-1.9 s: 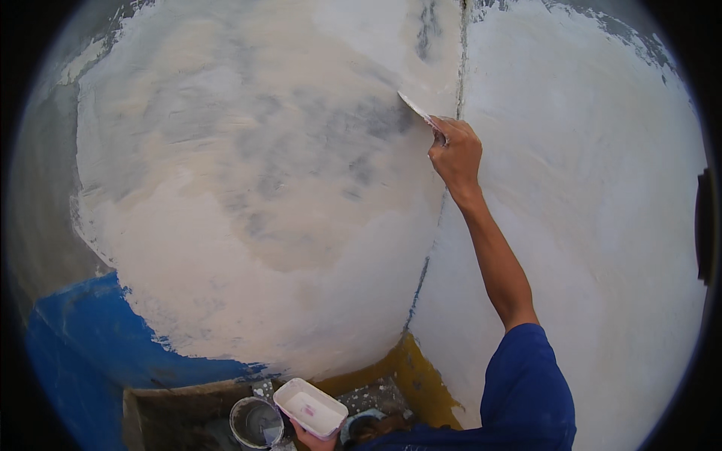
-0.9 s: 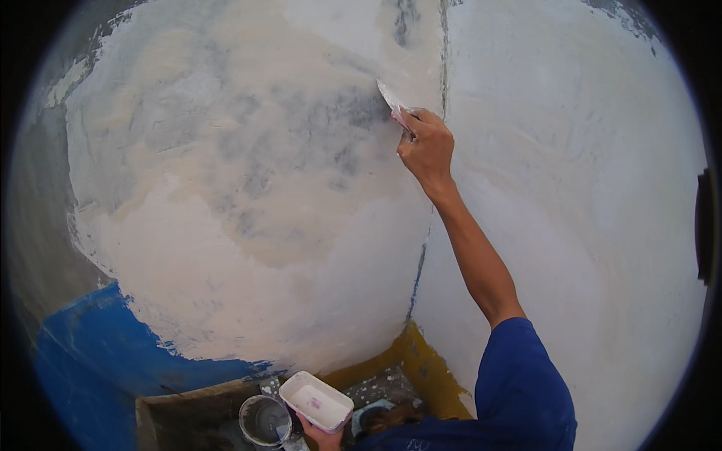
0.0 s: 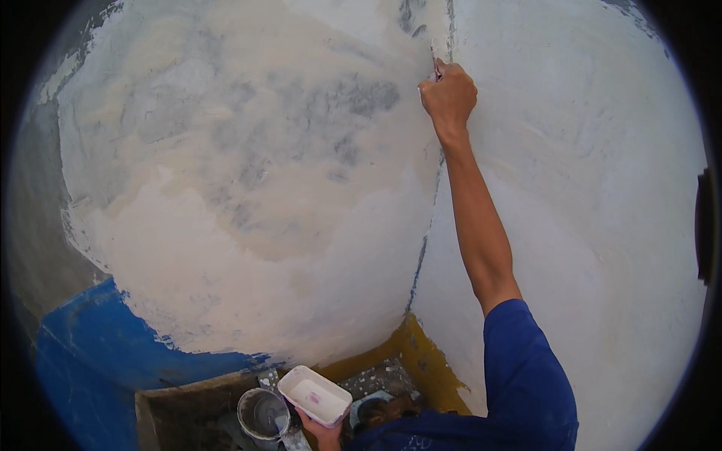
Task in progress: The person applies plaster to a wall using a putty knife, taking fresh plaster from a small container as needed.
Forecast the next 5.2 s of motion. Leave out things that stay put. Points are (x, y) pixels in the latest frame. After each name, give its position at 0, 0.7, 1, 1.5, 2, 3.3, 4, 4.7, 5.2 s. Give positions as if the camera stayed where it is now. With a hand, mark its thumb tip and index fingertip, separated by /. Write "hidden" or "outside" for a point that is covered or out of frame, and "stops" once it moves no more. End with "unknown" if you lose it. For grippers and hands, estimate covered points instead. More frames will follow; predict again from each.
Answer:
pink plastic putty knife: (435, 67) (448, 39) (393, 65) (369, 66) (371, 48) (395, 45) (443, 72) (386, 121) (423, 78)
right hand: (435, 81)/(437, 73) (443, 63)/(447, 51) (407, 84)/(404, 62) (381, 90)/(377, 68) (376, 77)/(376, 56) (398, 68)/(398, 48) (441, 91)/(442, 73) (389, 147)/(390, 128) (432, 101)/(429, 79)

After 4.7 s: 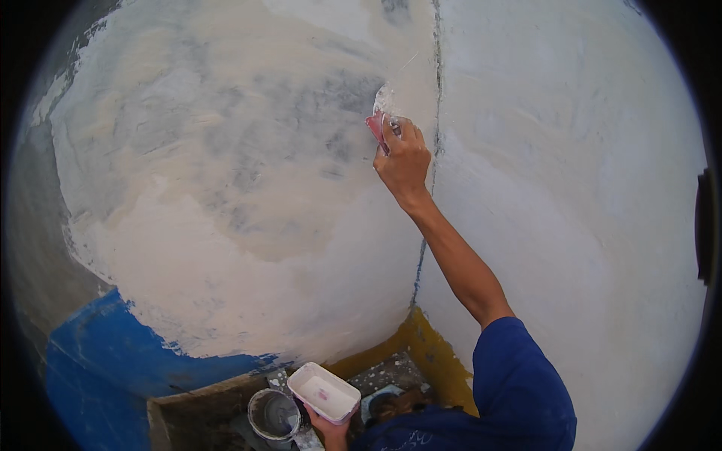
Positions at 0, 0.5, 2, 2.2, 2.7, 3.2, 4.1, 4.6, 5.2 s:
pink plastic putty knife: (381, 115) (416, 69) (420, 81) (420, 112) (437, 90) (429, 91) (426, 87) (430, 54) (389, 98)
right hand: (386, 141)/(385, 122) (426, 92)/(422, 70) (426, 103)/(422, 82) (416, 132)/(414, 112) (433, 112)/(432, 90) (419, 116)/(416, 92) (421, 108)/(422, 85) (434, 75)/(431, 52) (400, 122)/(391, 100)

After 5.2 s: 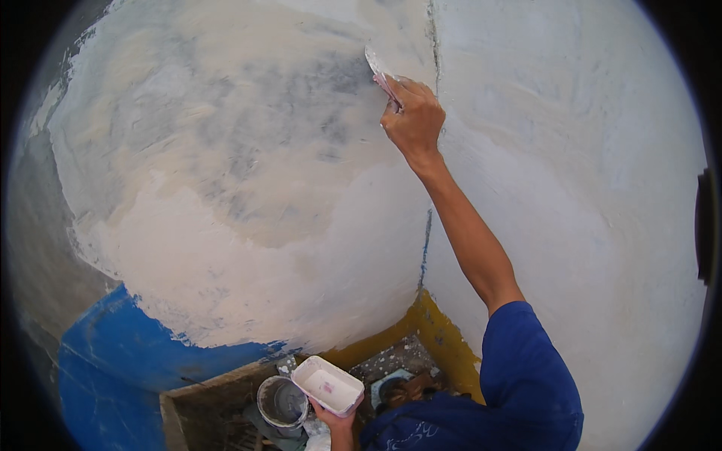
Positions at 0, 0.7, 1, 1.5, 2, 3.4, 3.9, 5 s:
pink plastic putty knife: (382, 77) (433, 60) (382, 98) (396, 122) (434, 92) (431, 124) (433, 106) (422, 76)
right hand: (396, 100)/(385, 79) (435, 85)/(431, 62) (394, 122)/(384, 100) (399, 145)/(397, 122) (431, 118)/(431, 94) (428, 145)/(429, 126) (433, 131)/(432, 109) (429, 100)/(424, 76)

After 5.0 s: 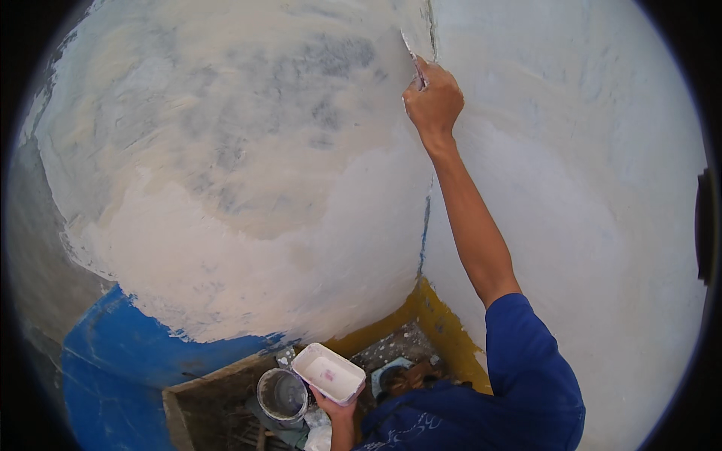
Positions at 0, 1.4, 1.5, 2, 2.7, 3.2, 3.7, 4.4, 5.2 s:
pink plastic putty knife: (414, 60) (393, 140) (414, 101) (411, 105) (376, 109) (403, 53) (425, 11) (369, 59) (375, 62)
right hand: (422, 84)/(417, 60) (412, 159)/(396, 139) (423, 120)/(415, 97) (408, 126)/(410, 102) (383, 130)/(377, 106) (406, 73)/(405, 54) (427, 34)/(426, 16) (382, 79)/(371, 58) (386, 84)/(376, 60)

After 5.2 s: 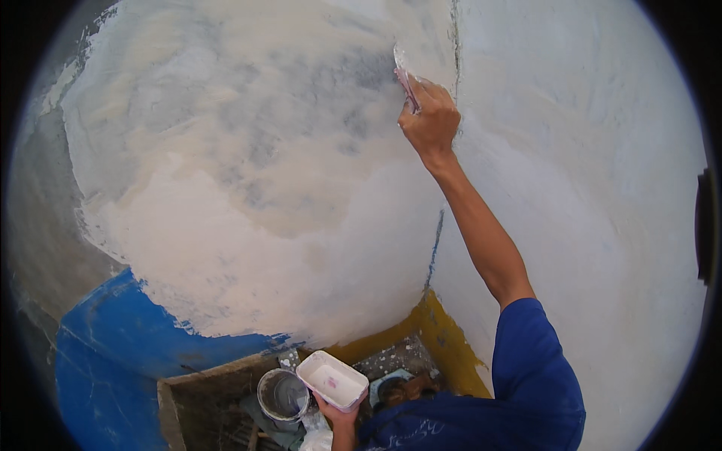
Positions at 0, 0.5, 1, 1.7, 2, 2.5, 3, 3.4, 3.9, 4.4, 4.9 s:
pink plastic putty knife: (405, 78) (360, 87) (362, 71) (442, 31) (371, 71) (428, 58) (371, 87) (388, 90) (392, 79) (387, 49) (394, 50)
right hand: (413, 99)/(406, 76) (378, 108)/(362, 87) (387, 88)/(373, 69) (443, 48)/(441, 30) (397, 87)/(381, 68) (439, 74)/(430, 55) (388, 109)/(371, 92) (404, 113)/(393, 92) (412, 98)/(399, 78) (400, 68)/(392, 48) (410, 66)/(398, 45)

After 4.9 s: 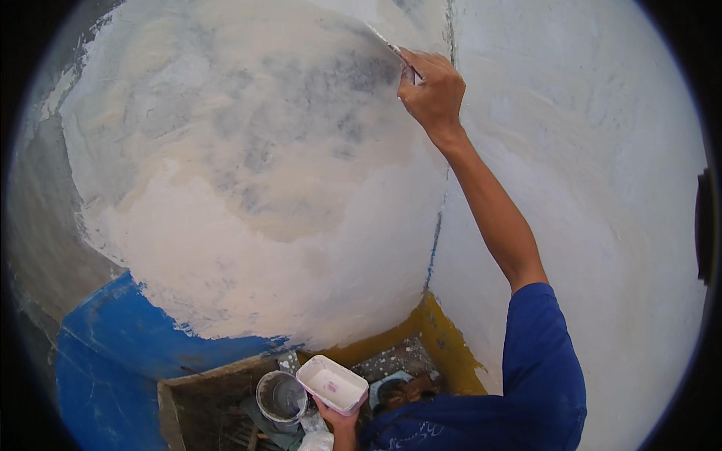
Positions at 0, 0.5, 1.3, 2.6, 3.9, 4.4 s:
pink plastic putty knife: (396, 52) (426, 19) (400, 23) (400, 69) (208, 127) (278, 187)
small rectangular plaster container: (332, 386) (337, 382) (332, 386) (329, 388) hidden (316, 389)
right hand: (412, 68)/(400, 46) (435, 38)/(428, 18) (411, 57)/(401, 31) (414, 88)/(401, 67) (242, 136)/(206, 131) (309, 204)/(274, 195)

